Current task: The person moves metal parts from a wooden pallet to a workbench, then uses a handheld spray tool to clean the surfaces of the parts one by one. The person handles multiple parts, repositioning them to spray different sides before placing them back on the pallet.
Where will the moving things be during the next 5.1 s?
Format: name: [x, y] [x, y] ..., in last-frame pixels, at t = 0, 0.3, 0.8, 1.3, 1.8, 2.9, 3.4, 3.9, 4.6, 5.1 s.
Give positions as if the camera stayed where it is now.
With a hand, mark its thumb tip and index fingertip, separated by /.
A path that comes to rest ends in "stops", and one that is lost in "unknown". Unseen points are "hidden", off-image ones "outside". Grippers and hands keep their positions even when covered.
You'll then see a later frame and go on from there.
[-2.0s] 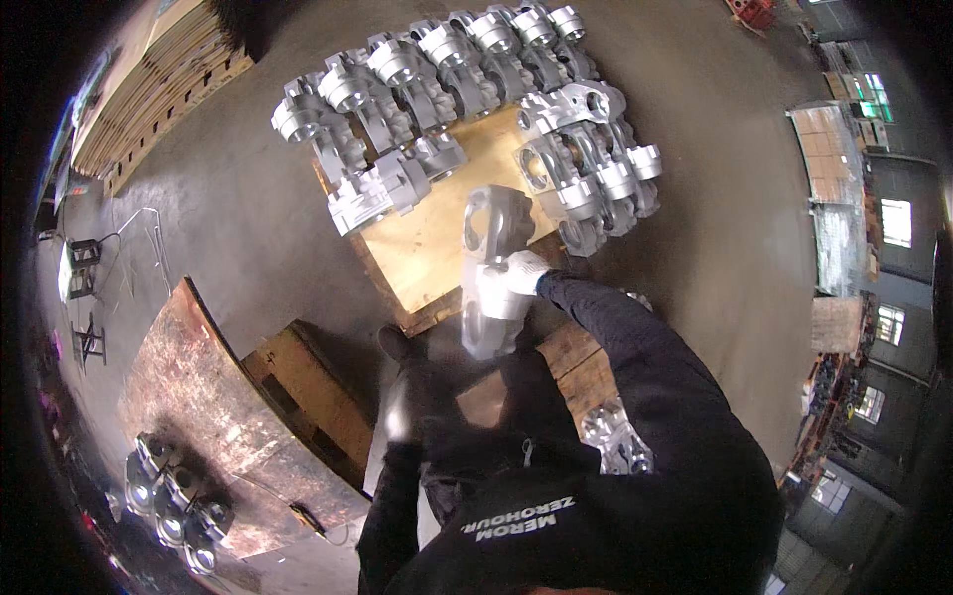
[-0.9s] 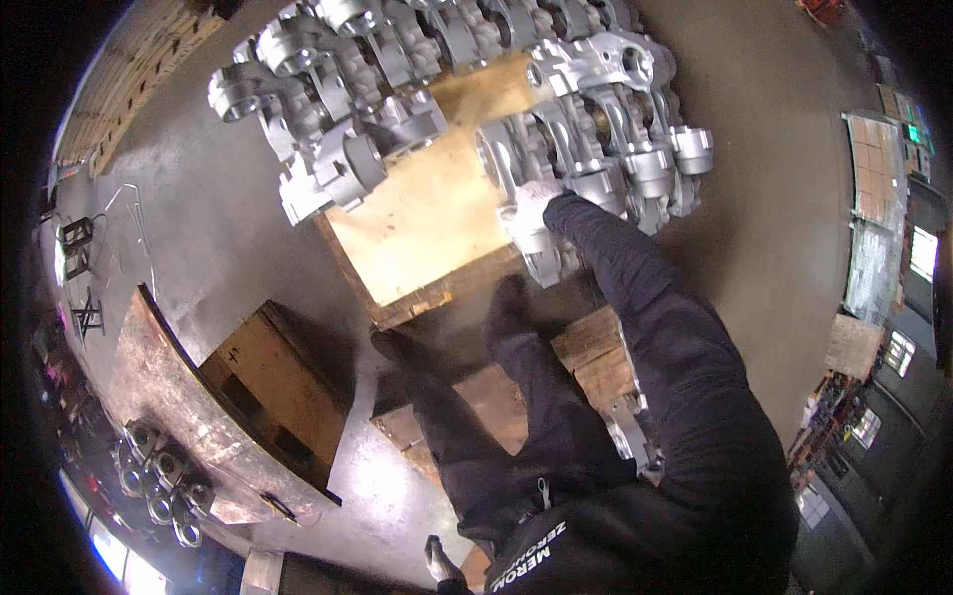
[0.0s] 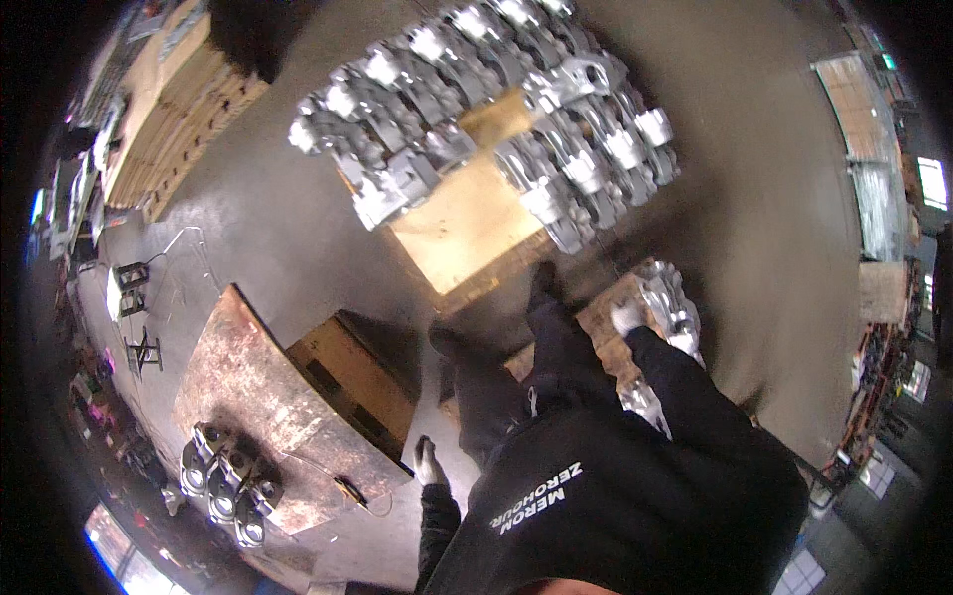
silver metal casting: [201, 454] [201, 454] [201, 454] [201, 454] [192, 452] [206, 424] [254, 417] [338, 395] [476, 251] [488, 225]
left hand: [418, 445]/[416, 439] [368, 419]/[368, 409] [396, 469]/[396, 465] [341, 455]/[331, 463] [300, 451]/[290, 473] [293, 453]/[295, 471] [232, 454]/[237, 441] [295, 417]/[309, 415] [469, 251]/[466, 263] [485, 224]/[483, 235]
right hand: [594, 300]/[603, 296] [596, 309]/[599, 307] [474, 255]/[475, 251] [275, 356]/[278, 350] [195, 437]/[203, 426] [218, 395]/[221, 391] [310, 388]/[317, 385] [412, 374]/[417, 371] [511, 302]/[510, 301] [520, 274]/[520, 271]

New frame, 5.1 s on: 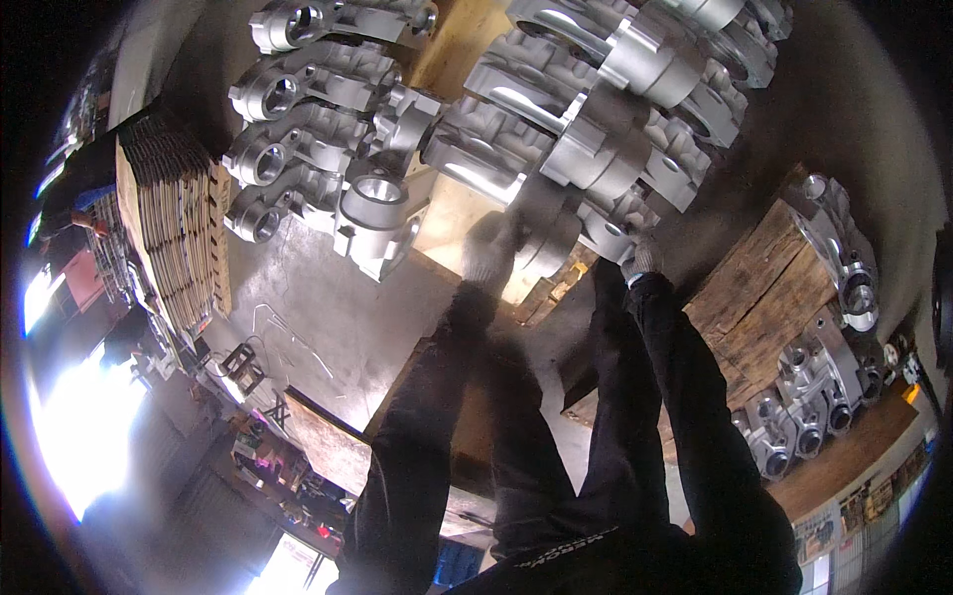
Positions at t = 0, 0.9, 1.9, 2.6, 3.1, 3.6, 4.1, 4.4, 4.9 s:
silver metal casting: [375, 522] [375, 522] [373, 518] [364, 510] [382, 468] [403, 483] [491, 320] [491, 269] [507, 256]
left hand: [511, 215]/[521, 228] [452, 469]/[443, 463] [466, 490]/[465, 498] [467, 485]/[465, 496] [376, 537]/[378, 524] [388, 518]/[396, 509] [461, 354]/[466, 347] [476, 303]/[476, 294] [492, 283]/[489, 271]
right hand: [630, 227]/[631, 220] [651, 271]/[651, 272] [364, 493]/[370, 492] [354, 483]/[357, 479] [401, 455]/[405, 449] [491, 427]/[514, 419] [593, 322]/[603, 317] [587, 297]/[595, 286] [609, 279]/[616, 272]

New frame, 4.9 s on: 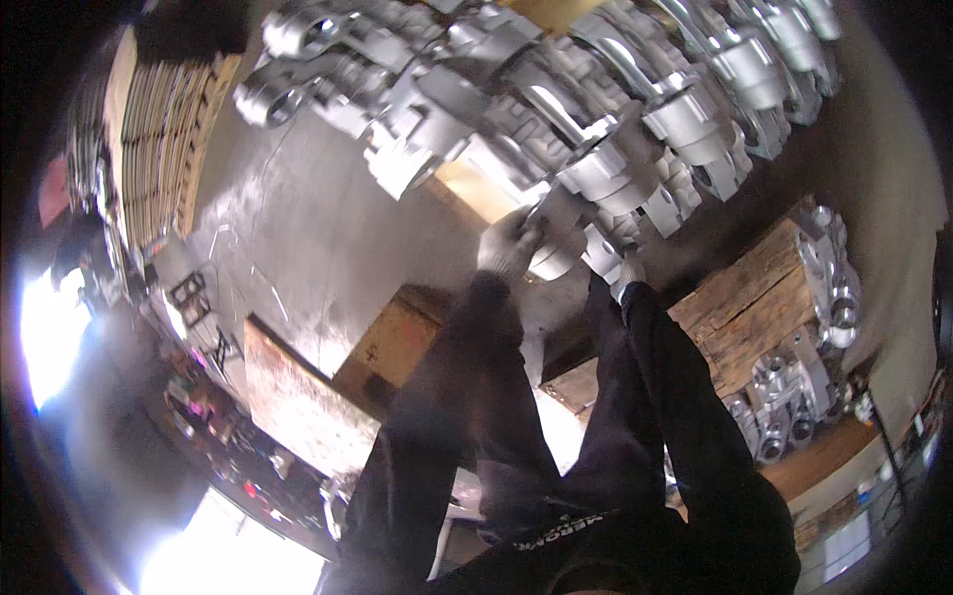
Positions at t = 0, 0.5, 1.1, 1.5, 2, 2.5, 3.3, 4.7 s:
silver metal casting: [346, 514] [346, 514] [346, 514] [348, 513] [331, 514] [324, 461] [392, 459] [484, 239]
left hand: [539, 225]/[531, 215] [453, 413]/[424, 394] [431, 473]/[432, 485] [437, 468]/[438, 477] [439, 470]/[435, 484] [418, 481]/[418, 492] [368, 497]/[375, 488] [459, 271]/[462, 271]
right hand: [619, 256]/[624, 252] [639, 287]/[636, 293] [363, 476]/[368, 463] [357, 487]/[365, 484] [322, 490]/[326, 482] [327, 433]/[331, 426] [503, 396]/[507, 387] [564, 281]/[572, 272]

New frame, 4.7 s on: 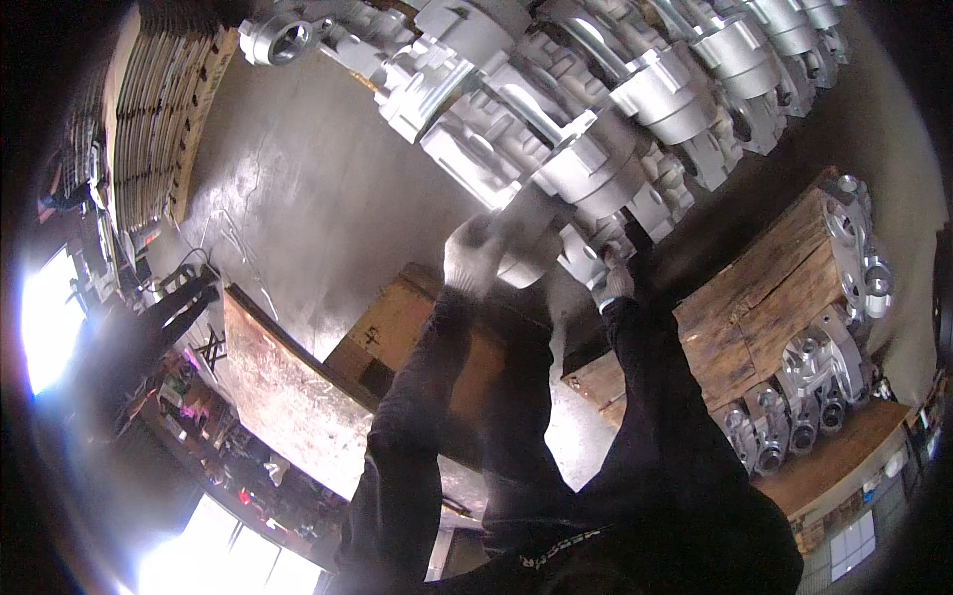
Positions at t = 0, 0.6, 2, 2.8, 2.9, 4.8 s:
large light plywood sheet: [837, 458] [837, 458] [837, 458] [837, 458] [837, 458] outside
left hand: [495, 226]/[498, 228] [490, 434]/[463, 414] [370, 418]/[370, 398] [344, 309]/[347, 301] [372, 330]/[369, 317] [789, 572]/[802, 536]
right hand: [595, 262]/[602, 253] [716, 294]/[715, 293] [699, 427]/[686, 432] [654, 526]/[651, 514] [708, 525]/[710, 507] outside/[677, 594]

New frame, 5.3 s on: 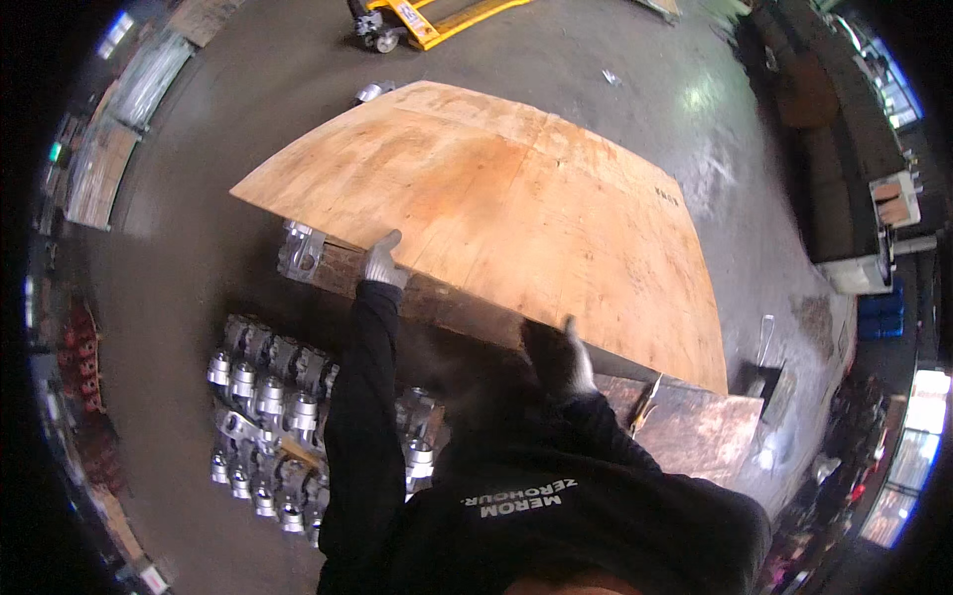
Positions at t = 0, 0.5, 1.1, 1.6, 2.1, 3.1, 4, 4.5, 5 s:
large light plywood sheet: [514, 223] [476, 159] [420, 149] [200, 396] [232, 539] [322, 451] [331, 478] [333, 480] [313, 444]
left hand: [394, 230]/[399, 230] [446, 182]/[450, 169] [350, 202]/[333, 180] [229, 567]/[212, 566] [273, 576]/[266, 580] [337, 364]/[336, 371] [445, 424]/[464, 419] [434, 427]/[446, 428] [462, 421]/[479, 410]
right hand: [559, 341]/[547, 330] [626, 350]/[629, 338] [668, 326]/[662, 309] [466, 264]/[443, 251] [158, 334]/[158, 339] [211, 342]/[219, 342] [307, 381]/[311, 366] [312, 369]/[316, 349] [292, 352]/[300, 342]

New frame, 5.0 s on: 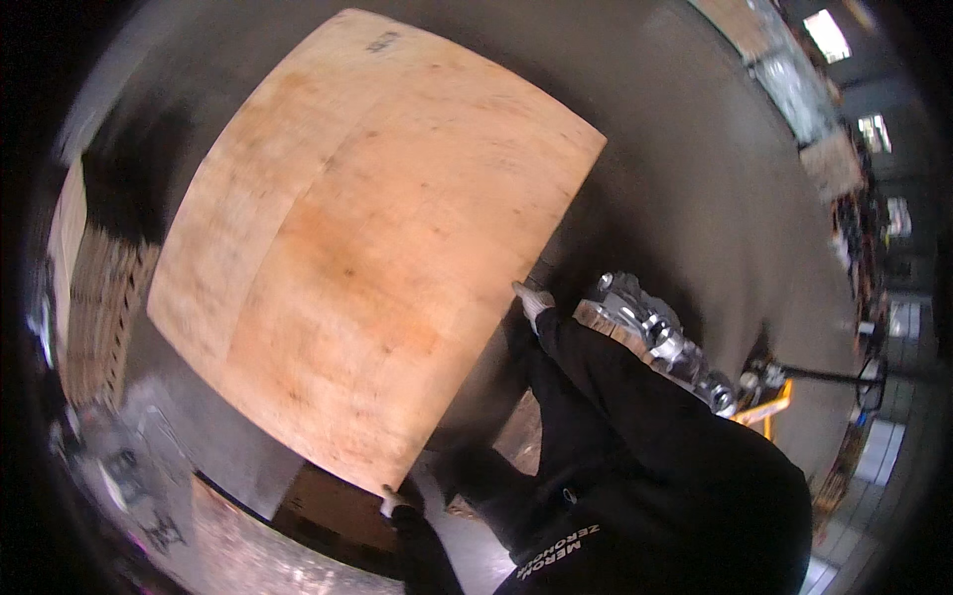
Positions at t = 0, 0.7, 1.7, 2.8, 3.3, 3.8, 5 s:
large light plywood sheet: [365, 245] [342, 229] [366, 188] [367, 165] [365, 173] [393, 170] [396, 231]
left hand: [386, 483]/[395, 497] [414, 399]/[410, 403] [567, 247]/[565, 247] [573, 198]/[573, 201] [570, 224]/[571, 221] [574, 195]/[573, 201] [624, 241]/[623, 250]
right hand: [514, 290]/[520, 299] [573, 272]/[584, 280] [583, 118]/[591, 118] [459, 89]/[456, 96] [459, 88]/[455, 95] [461, 83]/[457, 91] [568, 88]/[561, 93]

